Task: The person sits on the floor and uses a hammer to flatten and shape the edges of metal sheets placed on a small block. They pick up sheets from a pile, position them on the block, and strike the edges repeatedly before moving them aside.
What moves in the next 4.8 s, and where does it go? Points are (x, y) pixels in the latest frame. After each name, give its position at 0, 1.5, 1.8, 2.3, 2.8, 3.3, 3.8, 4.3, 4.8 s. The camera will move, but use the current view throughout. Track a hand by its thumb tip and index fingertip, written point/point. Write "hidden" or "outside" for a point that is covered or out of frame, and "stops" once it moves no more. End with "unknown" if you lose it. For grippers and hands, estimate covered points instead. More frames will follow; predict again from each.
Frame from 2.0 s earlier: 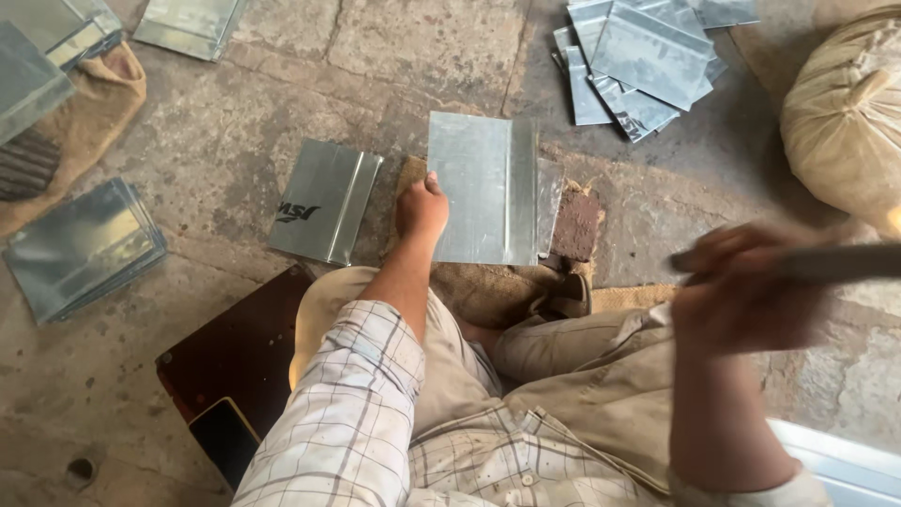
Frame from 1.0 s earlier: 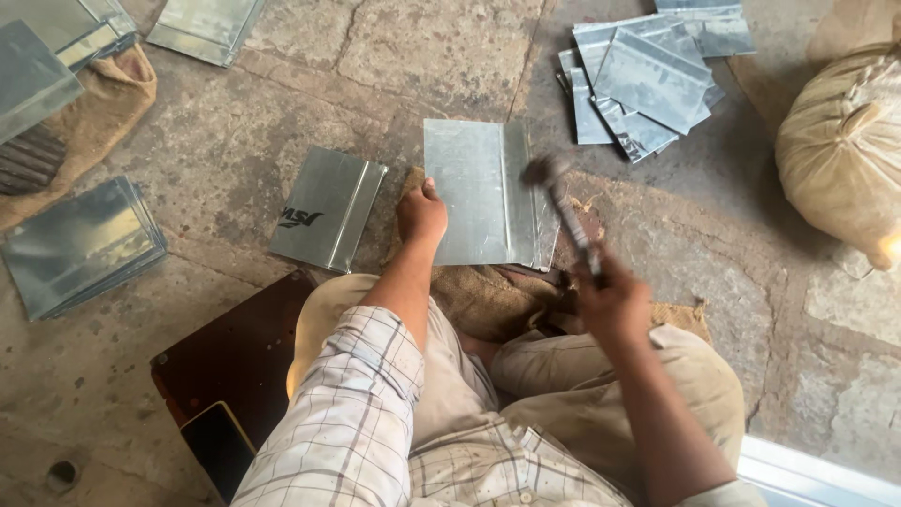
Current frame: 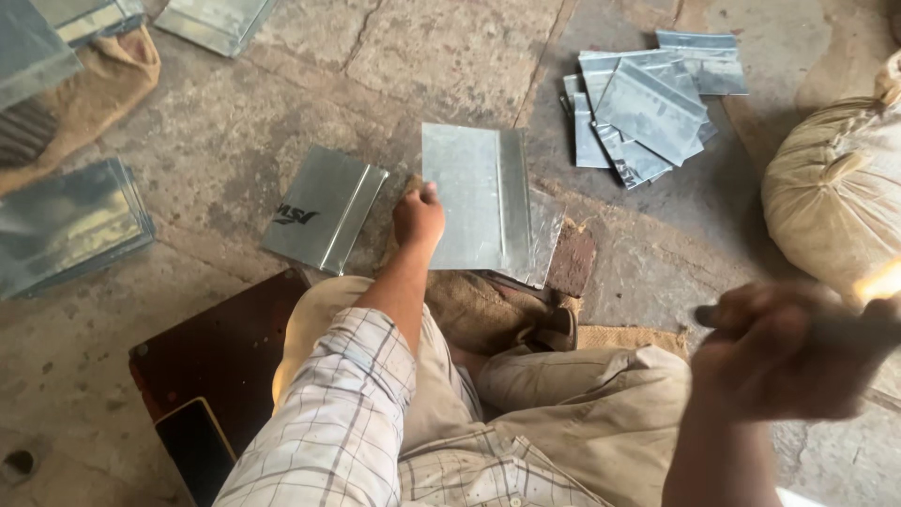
metal hammer: (859, 331) (570, 270) (575, 305) (568, 300) (576, 298) (821, 353) (699, 226) (544, 270) (800, 378)
plain galvanized metal sheet: (474, 197) (472, 190) (478, 176) (489, 215) (486, 203) (474, 184) (478, 182) stops
left hand: (432, 183)/(428, 200) (437, 179)/(424, 186) (443, 174)/(436, 183) (435, 201)/(435, 174) (458, 200)/(422, 198) (460, 196)/(418, 204) (462, 195)/(422, 203) stops
right hand: (684, 289)/(678, 300) (569, 321)/(573, 307) (564, 321)/(564, 327) (569, 294)/(559, 303) (570, 303)/(565, 308) (803, 358)/(813, 350) (667, 280)/(668, 283) (559, 297)/(562, 292) (686, 325)/(689, 316)

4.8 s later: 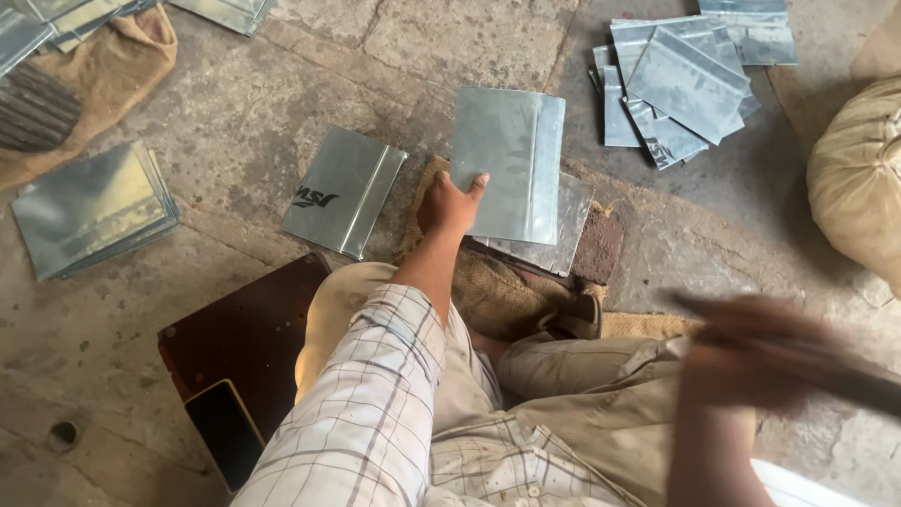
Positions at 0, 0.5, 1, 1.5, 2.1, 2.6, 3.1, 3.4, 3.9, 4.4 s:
metal hammer: (852, 383) (880, 306) (668, 211) (571, 265) (678, 301) (882, 301) (740, 189) (674, 279) (895, 308) (825, 183)
plain galvanized metal sheet: (507, 165) (515, 171) (516, 176) (520, 175) (516, 178) (514, 190) stops
left hand: (487, 178)/(446, 183) (493, 181)/(452, 184) (492, 181)/(454, 181) (494, 182)/(455, 182) (492, 189)/(452, 186) (491, 187)/(446, 176) (502, 190)/(447, 171) stops
right hand: (724, 322)/(729, 312) (880, 313)/(876, 296) (679, 266)/(666, 266) (591, 285)/(590, 282) (651, 293)/(657, 281) outside/(848, 315) (704, 257)/(705, 249) (619, 298)/(629, 275) (880, 323)/(841, 301) (795, 268)/(770, 245)

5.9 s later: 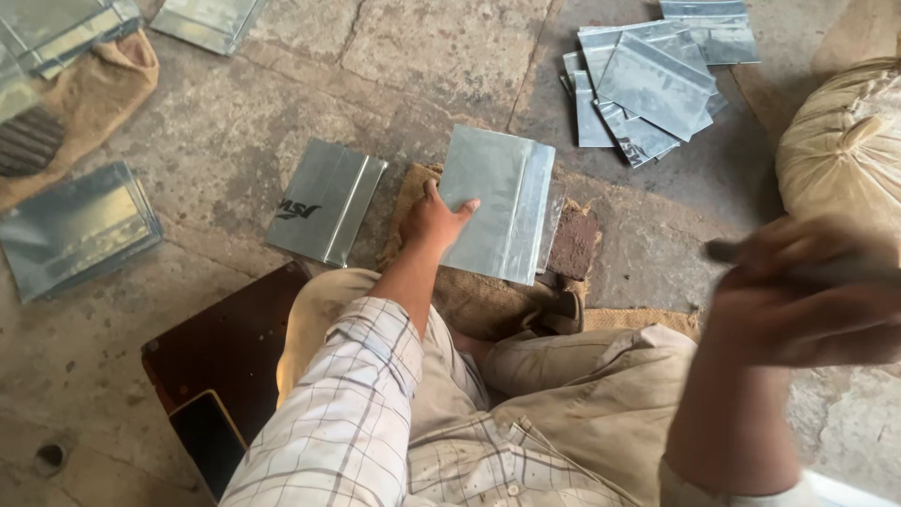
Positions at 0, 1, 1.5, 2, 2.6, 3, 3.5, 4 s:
metal hammer: (852, 268) (594, 210) (590, 246) (866, 252) (880, 214) (574, 233) (636, 245) outside
plain galvanized metal sheet: (493, 204) (489, 209) (487, 214) (483, 225) (477, 230) stops
left hand: (477, 203)/(428, 182) (477, 215)/(431, 184) (475, 218)/(432, 183) (470, 227)/(436, 175) (462, 230)/(435, 177) stops
right hand: (804, 280)/(775, 266) (603, 252)/(606, 251) (589, 266)/(590, 259) (810, 259)/(819, 227) (798, 237)/(815, 219) (583, 262)/(586, 260) (626, 259)/(623, 254) (839, 242)/(848, 211)

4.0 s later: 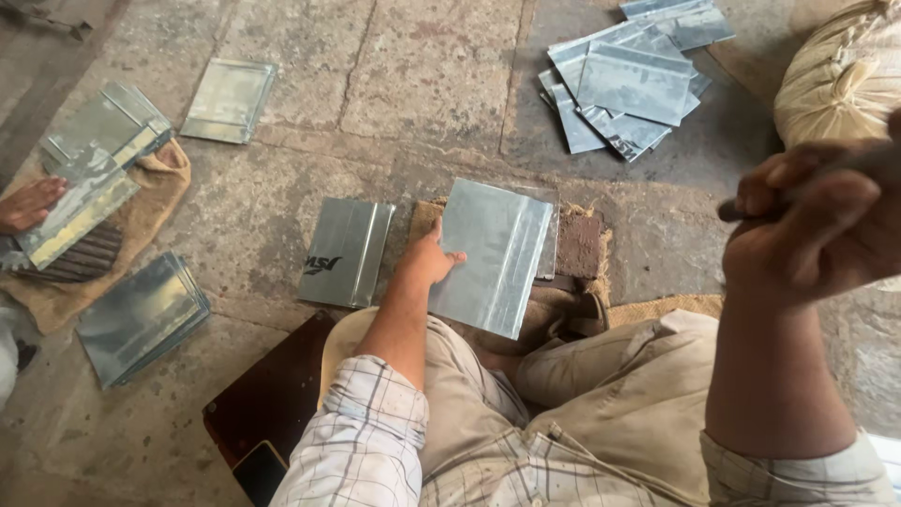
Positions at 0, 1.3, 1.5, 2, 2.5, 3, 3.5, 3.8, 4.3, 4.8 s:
metal hammer: (852, 166) (568, 216) (572, 225) (588, 257) (568, 258) (574, 275) (578, 255) (580, 264) (588, 274) (589, 280)
plain galvanized metal sheet: (490, 256) (485, 256) (484, 246) (482, 230) (548, 76) (609, 108) stops
left hand: (464, 258)/(435, 215) (460, 256)/(428, 216) (454, 240)/(424, 219) (442, 221)/(447, 216) (487, 124)/(481, 115) (381, 224)/(365, 213) (227, 288)/(224, 287) (305, 260)/(287, 269) (361, 271)/(348, 264) (380, 233)/(379, 202)
right hand: (799, 203)/(802, 171) (570, 245)/(576, 235) (578, 250)/(583, 249) (580, 278)/(588, 287) (558, 282)/(569, 284) (553, 293)/(573, 298) (561, 287)/(578, 288) (564, 290)/(582, 289) (572, 299)/(590, 301) (572, 307)/(590, 307)

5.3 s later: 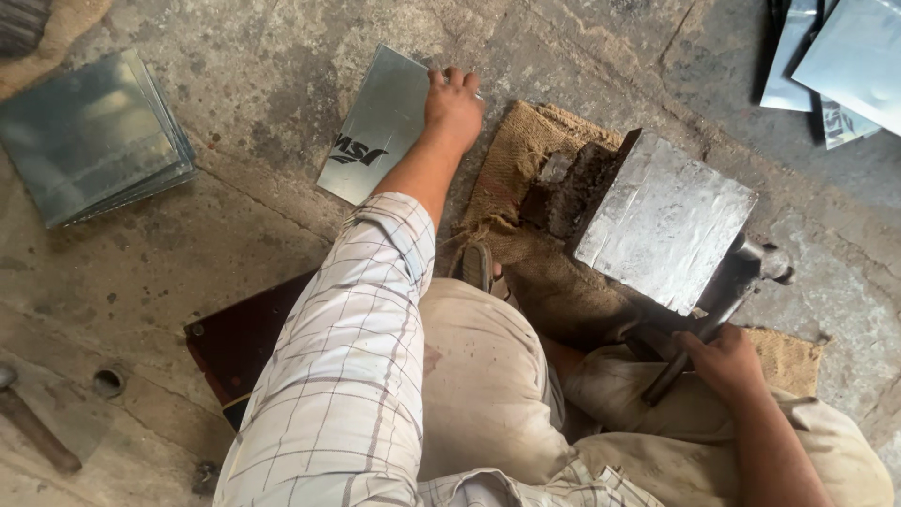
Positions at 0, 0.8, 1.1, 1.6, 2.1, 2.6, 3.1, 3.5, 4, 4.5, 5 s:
metal hammer: (715, 315) (714, 315) (713, 313) (710, 311) (703, 306) (710, 295) (728, 304) (745, 312) outside outside (760, 326)
galvanized metal sheet with black logo: (394, 131) (394, 131) (395, 126) (393, 126) (558, 77) (674, 235) (654, 219) (651, 189) (640, 159) (646, 165) (648, 164)
left hand: (463, 122)/(475, 99) (469, 113)/(471, 93) (472, 118)/(464, 106) (479, 111)/(477, 97) (573, 2)/(530, 38) (685, 336)/(686, 327) (644, 208)/(601, 162) (617, 175)/(563, 152) (600, 153)/(551, 142) stops
right hand: (681, 337)/(696, 343) (679, 332)/(690, 338) (678, 330)/(687, 336) (676, 327)/(686, 334) (672, 325)/(681, 333) (679, 312)/(684, 314) (709, 300)/(706, 300) (721, 312)/(725, 317) outside outside (735, 366)/(739, 364)

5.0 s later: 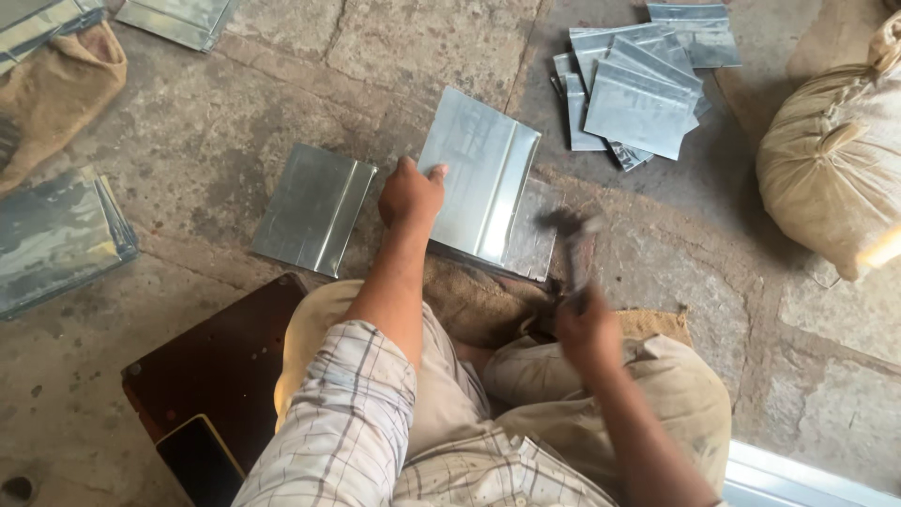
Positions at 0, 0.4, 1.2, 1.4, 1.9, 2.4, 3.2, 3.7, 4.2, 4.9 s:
metal hammer: (577, 265) (825, 355) (574, 284) (623, 243) (567, 281) (831, 314) (815, 374) outside (631, 217) (640, 223)
galvanized metal sheet with black logo: (476, 175) (476, 178) (488, 189) (491, 192) (489, 195) (486, 204) (487, 210) (475, 215) (480, 217) (473, 226)
left hand: (443, 169)/(412, 172) (445, 170)/(413, 171) (458, 177)/(424, 173) (464, 176)/(429, 167) (465, 184)/(432, 161) (463, 185)/(429, 170) (468, 191)/(434, 171) (457, 188)/(421, 175) (470, 188)/(425, 164) (461, 193)/(422, 166)
right hand: (573, 298)/(577, 298) (746, 333)/(756, 318) (571, 307)/(578, 297) (607, 277)/(611, 276) (572, 291)/(569, 288) (810, 338)/(784, 315) (718, 322)/(694, 301) (856, 313)/(800, 282) (638, 248)/(622, 265) (643, 251)/(625, 274)

